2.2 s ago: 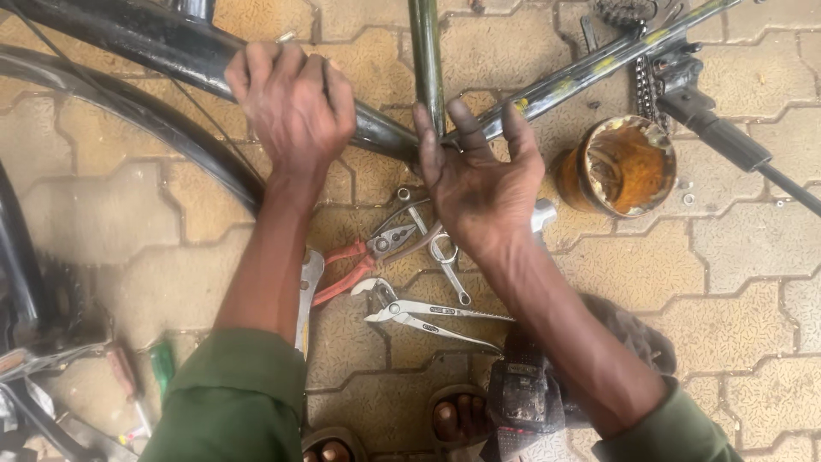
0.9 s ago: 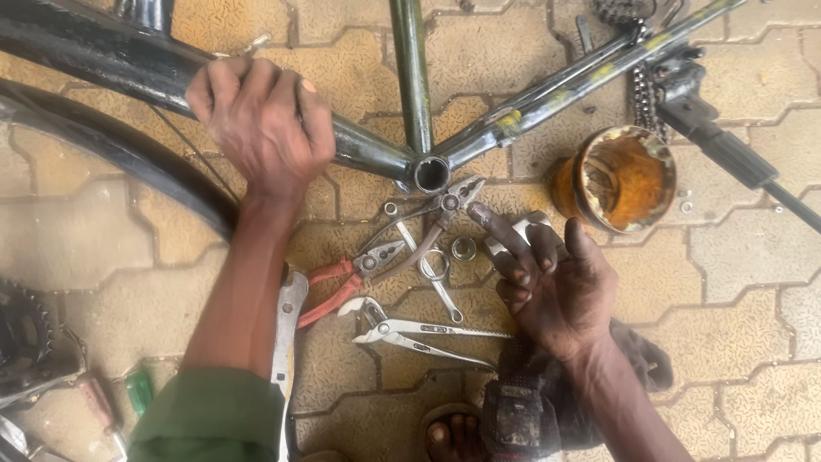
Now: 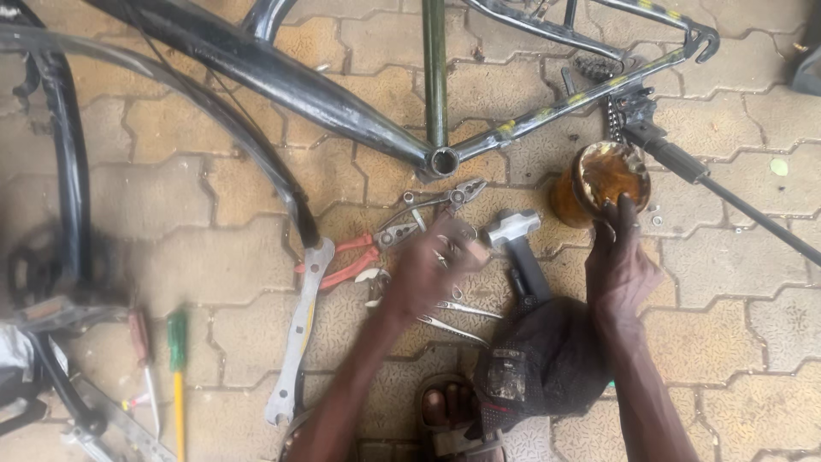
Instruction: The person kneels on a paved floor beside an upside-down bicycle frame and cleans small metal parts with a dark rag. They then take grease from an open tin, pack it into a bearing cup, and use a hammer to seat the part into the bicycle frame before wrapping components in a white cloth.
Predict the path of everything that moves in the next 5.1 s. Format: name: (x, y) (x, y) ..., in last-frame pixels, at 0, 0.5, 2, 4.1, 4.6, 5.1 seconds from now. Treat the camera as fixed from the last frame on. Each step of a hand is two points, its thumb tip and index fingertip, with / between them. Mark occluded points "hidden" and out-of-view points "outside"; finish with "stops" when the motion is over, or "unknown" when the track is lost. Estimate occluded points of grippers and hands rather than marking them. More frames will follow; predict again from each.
dark rag: (541, 359) (525, 349) (528, 283) hidden hidden hidden
left hand: (481, 250)/(478, 236) (509, 315)/(511, 310) (504, 228)/(533, 224) (72, 414)/(82, 393) (33, 395)/outside outside
right hand: (600, 223)/(628, 201) (690, 241)/(610, 208) (521, 299)/(513, 300) unknown

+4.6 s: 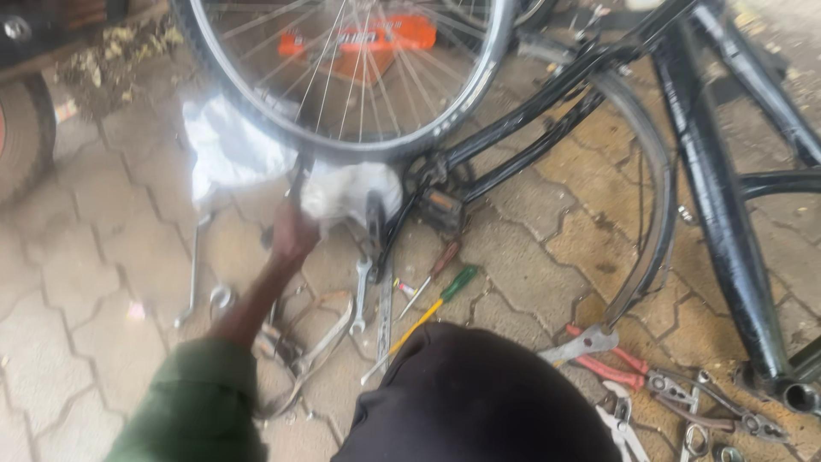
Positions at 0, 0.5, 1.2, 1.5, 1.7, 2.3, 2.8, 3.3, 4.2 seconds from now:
white cloth bag: (349, 193) (169, 163) (561, 220) (545, 286) (564, 282) (567, 280) (562, 282) (567, 294) (557, 290)
left hand: (325, 214)/(320, 182) (139, 132)/(148, 164) (518, 216)/(513, 199) (549, 280)/(521, 236) (507, 255)/(514, 230) (503, 227)/(570, 216) (466, 239)/(543, 224) (492, 259)/(576, 241) (480, 267)/(558, 237)

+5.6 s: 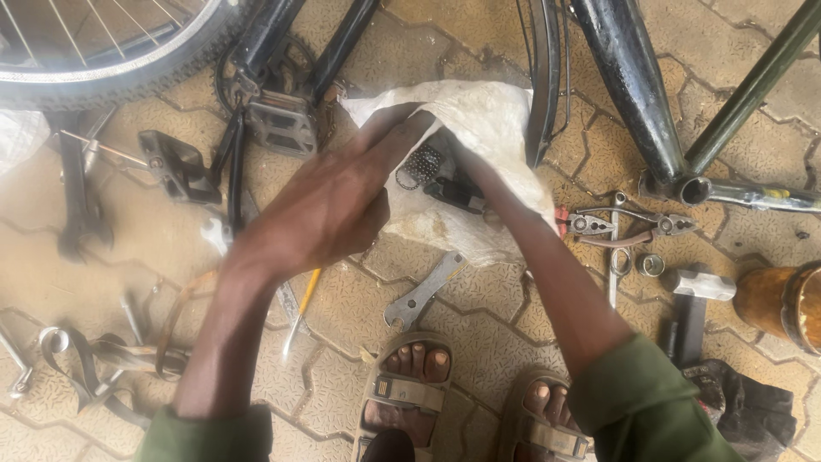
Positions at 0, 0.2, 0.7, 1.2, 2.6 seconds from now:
white cloth bag: (455, 169) (459, 171) (459, 170) (461, 170) (472, 156)
small packet of ball bearings: (423, 163) (423, 163) (437, 164) (450, 171) (459, 186)
left hand: (353, 201)/(430, 118) (362, 201)/(441, 122) (370, 195)/(440, 116) (374, 193)/(443, 117) (389, 160)/(457, 76)
right hand: (429, 158)/(441, 134) (431, 166)/(447, 142) (448, 139)/(435, 158) (465, 142)/(441, 135) (449, 160)/(455, 130)

